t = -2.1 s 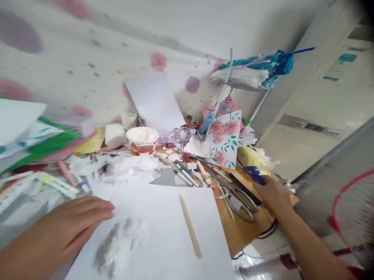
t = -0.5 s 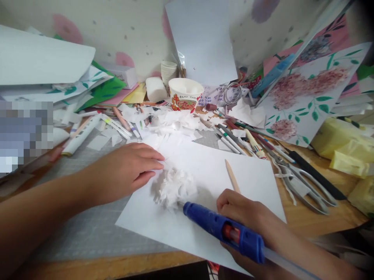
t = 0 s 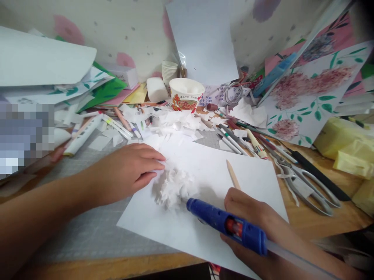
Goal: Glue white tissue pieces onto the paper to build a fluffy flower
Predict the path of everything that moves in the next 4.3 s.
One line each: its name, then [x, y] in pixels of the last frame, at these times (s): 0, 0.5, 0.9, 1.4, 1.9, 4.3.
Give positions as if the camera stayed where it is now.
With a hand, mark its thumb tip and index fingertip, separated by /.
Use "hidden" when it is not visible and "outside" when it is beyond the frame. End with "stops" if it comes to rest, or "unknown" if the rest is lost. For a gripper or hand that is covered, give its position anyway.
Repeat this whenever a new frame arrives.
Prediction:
blue hot glue gun: [228, 224] [226, 225] [229, 223] [230, 232] [231, 221] hidden
right hand: [230, 237]/[234, 240] [228, 235]/[232, 240] [227, 233]/[236, 240] [232, 240]/[236, 246] [227, 230]/[236, 233] unknown

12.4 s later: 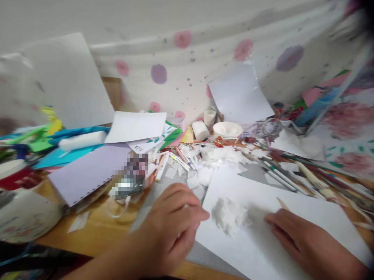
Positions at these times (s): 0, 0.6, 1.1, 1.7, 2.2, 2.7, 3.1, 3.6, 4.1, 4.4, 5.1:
pointed wooden craft stick: [283, 205] [309, 234] [302, 233] [310, 215] [293, 232] [282, 259] outside outside [267, 265] outside [328, 278]
small white tissue piece: hidden hidden hidden [253, 205] [256, 228] [252, 241] [241, 227] [239, 228] [241, 234] stops
left hand: [190, 221]/[210, 224] [217, 187]/[224, 189] [223, 185]/[223, 181] [243, 203]/[237, 209] [248, 223]/[247, 215] [235, 233]/[235, 243] [228, 222]/[226, 229] [228, 223]/[226, 231] [233, 232]/[236, 238] [228, 229]/[224, 240] [228, 229]/[226, 241]
right hand: [270, 229]/[265, 229] [300, 225]/[285, 204] [301, 216]/[284, 216] [287, 215]/[286, 207] [266, 231]/[273, 222] [269, 259]/[266, 246] [312, 268]/[293, 261] [286, 264]/outside [281, 269]/outside [298, 268]/[298, 277] [304, 251]/[308, 265]

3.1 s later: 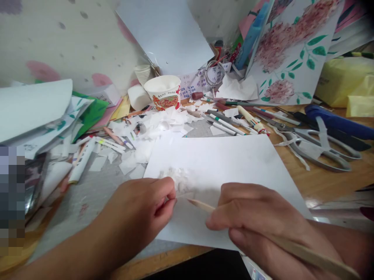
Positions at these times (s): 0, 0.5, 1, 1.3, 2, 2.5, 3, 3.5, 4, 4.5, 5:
pointed wooden craft stick: [269, 236] [219, 241] [204, 228] [240, 236] [252, 218] [283, 146] [271, 151] [278, 160] [257, 161] [253, 163] [264, 169]
small white tissue piece: hidden hidden hidden hidden hidden hidden [157, 127] [160, 143] [165, 163] [165, 158] [176, 183]
left hand: [166, 201]/[164, 209] [167, 201]/[164, 212] [173, 208]/[179, 211] [167, 209]/[164, 222] [165, 210]/[165, 223] [150, 176]/[156, 183] [155, 130]/[157, 121] [161, 138]/[164, 143] [164, 157]/[161, 162] [157, 158]/[156, 160] [166, 171]/[168, 157]
right hand: [234, 224]/[212, 232] [215, 225]/[213, 244] [214, 230]/[213, 250] [226, 223]/[223, 239] [233, 201]/[234, 217] [258, 138]/[248, 129] [255, 144]/[241, 137] [257, 157]/[244, 147] [245, 160]/[222, 156] [235, 160]/[219, 158] [244, 167]/[230, 168]

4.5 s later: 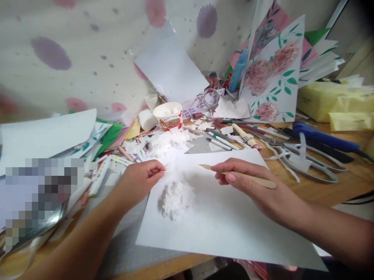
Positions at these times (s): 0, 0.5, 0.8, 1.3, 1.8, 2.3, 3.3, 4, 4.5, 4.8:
pointed wooden craft stick: [240, 176] [245, 181] [245, 200] [223, 206] [222, 213] [227, 207] [228, 206] [233, 193] [222, 198] [220, 197]
small white tissue piece: [170, 173] [178, 194] [189, 202] [186, 204] [186, 209] hidden hidden hidden hidden hidden
left hand: [163, 172]/[163, 174] [171, 183]/[172, 172] [182, 197]/[183, 198] [181, 199]/[184, 200] [173, 205]/[183, 210] [159, 181]/[163, 184] [176, 192]/[176, 201] [180, 188]/[178, 202] [183, 197]/[179, 206] [178, 200]/[182, 211]
right hand: [223, 174]/[212, 172] [229, 179]/[219, 180] [231, 203]/[231, 206] [216, 209]/[215, 212] [216, 218]/[214, 222] [218, 209]/[218, 214] [219, 209]/[218, 213] [223, 197]/[222, 196] [215, 201]/[215, 206] [212, 201]/[211, 202]

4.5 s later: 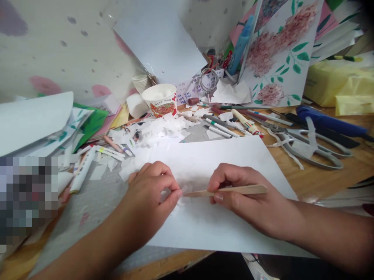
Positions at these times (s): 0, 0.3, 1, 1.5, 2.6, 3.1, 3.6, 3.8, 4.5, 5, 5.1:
pointed wooden craft stick: [225, 191] [222, 190] [215, 188] [218, 188] [216, 190] [218, 190] [215, 187] [214, 207] [236, 219] [225, 224] [227, 227]
small white tissue piece: hidden hidden hidden hidden hidden [171, 198] [177, 203] [174, 205] [180, 201] hidden hidden
left hand: [178, 190]/[175, 200] [173, 195]/[178, 206] [153, 162]/[156, 163] [156, 157]/[156, 150] [161, 151]/[163, 156] [164, 191]/[167, 198] [167, 201]/[177, 211] [166, 199]/[169, 206] [165, 200]/[169, 210] [145, 172]/[148, 172] [145, 165]/[148, 164]
right hand: [216, 195]/[217, 200] [213, 195]/[212, 196] [206, 197]/[207, 193] [213, 192]/[212, 191] [210, 190]/[211, 188] [209, 195]/[209, 193] [207, 191]/[207, 193] [205, 207]/[199, 220] [222, 220]/[205, 229] [211, 227]/[198, 236] [210, 225]/[199, 234]

